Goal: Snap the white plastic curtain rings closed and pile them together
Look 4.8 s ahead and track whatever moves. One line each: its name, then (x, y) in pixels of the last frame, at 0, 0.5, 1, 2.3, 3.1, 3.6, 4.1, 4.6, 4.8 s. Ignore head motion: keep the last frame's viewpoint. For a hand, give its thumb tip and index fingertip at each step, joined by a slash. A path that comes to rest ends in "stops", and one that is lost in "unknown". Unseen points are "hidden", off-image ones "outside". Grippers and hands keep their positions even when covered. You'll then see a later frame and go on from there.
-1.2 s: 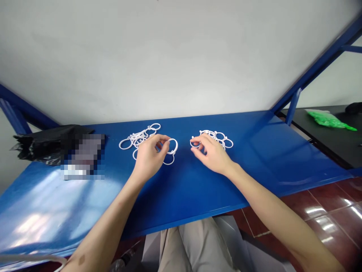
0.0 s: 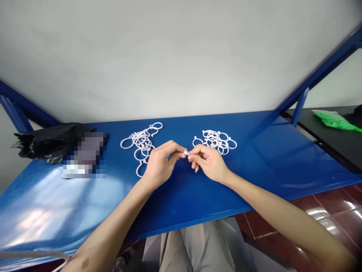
white plastic curtain ring: (184, 154) (189, 156) (191, 151) (178, 156) (181, 153) (185, 156) (200, 140) hidden hidden
left hand: (181, 151)/(185, 155) (184, 154)/(190, 156) (188, 154)/(189, 154) (184, 150)/(187, 145) (174, 149)/(174, 153) (184, 148)/(184, 153) (172, 143)/(172, 138) (149, 148)/(153, 145) (153, 144)/(152, 145)
right hand: (188, 155)/(189, 158) (188, 156)/(191, 162) (188, 155)/(193, 161) (200, 145)/(198, 146) (196, 149)/(194, 146) (191, 153)/(187, 155) (202, 136)/(199, 137) (208, 131)/(207, 133) (208, 131)/(206, 133)

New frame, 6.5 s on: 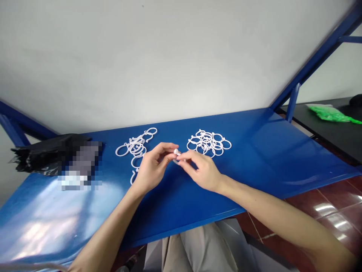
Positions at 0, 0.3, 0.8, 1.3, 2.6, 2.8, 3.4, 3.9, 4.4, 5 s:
white plastic curtain ring: (178, 156) (207, 131) hidden hidden hidden hidden hidden hidden hidden hidden
white plastic curtain ring: hidden hidden hidden (160, 157) (180, 163) (182, 161) (221, 140) hidden hidden hidden
white plastic curtain ring: (136, 178) (136, 178) (136, 178) (136, 178) (136, 178) (136, 178) (141, 176) (177, 167) (179, 156) (180, 159)
left hand: (176, 153)/(177, 148) (154, 145)/(155, 140) (148, 150)/(154, 147) (160, 149)/(160, 145) (179, 159)/(180, 161) (178, 159)/(181, 159) (145, 167)/(149, 165) (178, 159)/(177, 158) (179, 152)/(179, 156) (180, 155)/(179, 161)
right hand: (180, 164)/(175, 161) (208, 126)/(205, 127) (223, 133)/(220, 136) (209, 129)/(208, 132) (184, 160)/(182, 164) (185, 155)/(183, 157) (222, 136)/(221, 137) (179, 166)/(181, 158) (185, 153)/(182, 148) (184, 156)/(181, 157)

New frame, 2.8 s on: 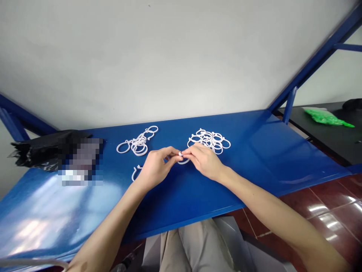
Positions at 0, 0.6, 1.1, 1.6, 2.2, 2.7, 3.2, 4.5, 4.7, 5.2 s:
white plastic curtain ring: (183, 159) (220, 140) hidden hidden hidden hidden hidden hidden hidden hidden
white plastic curtain ring: (138, 175) (142, 173) (179, 164) (181, 153) (182, 156) (217, 133) hidden hidden hidden hidden
white plastic curtain ring: (153, 128) (153, 128) (153, 128) (153, 128) (153, 128) (153, 128) hidden (180, 158) (182, 159) (212, 131)
left hand: (179, 157)/(181, 157) (145, 165)/(150, 162) (178, 157)/(177, 156) (180, 150)/(180, 154) (180, 153)/(180, 159) (169, 147)/(168, 145) (158, 134)/(155, 127) (176, 154)/(178, 156) (177, 157)/(180, 159) (148, 142)/(146, 136)
right hand: (185, 153)/(183, 155) (221, 136)/(220, 137) (180, 164)/(181, 156) (186, 151)/(183, 147) (185, 154)/(181, 155) (218, 130)/(214, 129) (215, 142)/(212, 143) (186, 156)/(180, 157) (186, 158)/(180, 158) (213, 129)/(211, 128)

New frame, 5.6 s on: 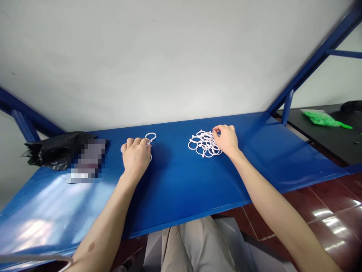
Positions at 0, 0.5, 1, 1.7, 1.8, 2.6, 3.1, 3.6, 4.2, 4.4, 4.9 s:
white plastic curtain ring: hidden hidden (145, 144) (181, 147) (182, 150) (181, 160) (219, 135) hidden hidden hidden hidden
white plastic curtain ring: (150, 137) (150, 137) (150, 137) (150, 137) (150, 137) (150, 137) (150, 137) (154, 140) (185, 150) (184, 151) (180, 156)
left hand: (149, 145)/(149, 142) (140, 147)/(145, 142) (145, 143)/(146, 142) (174, 154)/(180, 152) (178, 154)/(178, 154) (179, 154)/(180, 156) (164, 147)/(162, 140) (161, 144)/(159, 141) (173, 152)/(183, 155) (181, 156)/(182, 157) (178, 152)/(179, 153)
right hand: (215, 131)/(213, 131) (208, 130)/(205, 131) (190, 148)/(187, 151) (187, 151)/(187, 146) (188, 151)/(188, 147) (183, 159)/(179, 161) (220, 131)/(218, 131) (216, 133)/(214, 131) (189, 148)/(185, 135) (188, 149)/(183, 144) (186, 156)/(181, 157)

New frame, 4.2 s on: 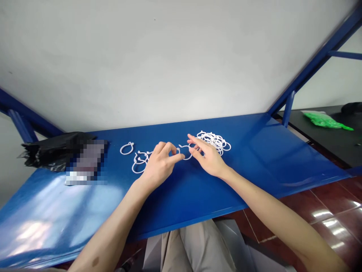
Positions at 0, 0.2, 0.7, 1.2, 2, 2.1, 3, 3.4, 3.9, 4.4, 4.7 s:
white plastic curtain ring: (186, 152) (185, 153) (181, 159) (209, 138) hidden hidden hidden hidden hidden hidden hidden
white plastic curtain ring: hidden hidden hidden hidden (164, 155) (168, 155) (171, 157) (172, 156) (166, 154) (156, 155) (156, 155)
left hand: (173, 153)/(184, 157) (182, 158)/(183, 159) (179, 154)/(180, 155) (152, 154)/(158, 147) (160, 151)/(159, 152) (165, 152)/(163, 153) (170, 150)/(171, 152) (168, 152)/(169, 154) (161, 152)/(161, 153) (184, 165)/(185, 155) (188, 168)/(186, 158)
right hand: (190, 150)/(186, 137) (189, 151)/(184, 145) (186, 158)/(182, 158) (207, 135)/(203, 131) (197, 142)/(195, 143) (189, 152)/(187, 149) (185, 161)/(180, 160) (188, 157)/(183, 156) (186, 164)/(182, 164) (187, 159)/(184, 159) (183, 162)/(185, 162)

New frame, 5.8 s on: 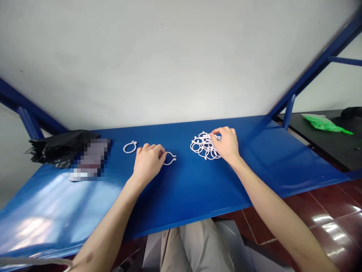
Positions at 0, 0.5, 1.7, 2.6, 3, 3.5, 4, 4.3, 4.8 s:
white plastic curtain ring: (167, 158) (180, 153) (203, 140) hidden hidden hidden hidden hidden hidden
white plastic curtain ring: (142, 166) (142, 166) hidden (146, 154) (178, 158) (185, 157) (188, 154) (204, 140) hidden
white plastic curtain ring: (146, 156) (146, 156) (146, 156) (146, 156) (146, 156) (146, 156) (146, 156) (148, 156) (160, 158)
left hand: (165, 153)/(164, 155) (175, 154)/(172, 160) (153, 148)/(154, 141) (143, 153)/(142, 148) (173, 154)/(177, 146) (183, 156)/(183, 156) (178, 154)/(179, 152) (145, 152)/(144, 144) (156, 153)/(158, 149)
right hand: (212, 134)/(212, 135) (185, 158)/(186, 158) (202, 139)/(197, 139) (208, 135)/(207, 137) (184, 162)/(184, 156) (189, 156)/(184, 156) (191, 150)/(187, 149) (206, 139)/(201, 137) (201, 142)/(200, 142)

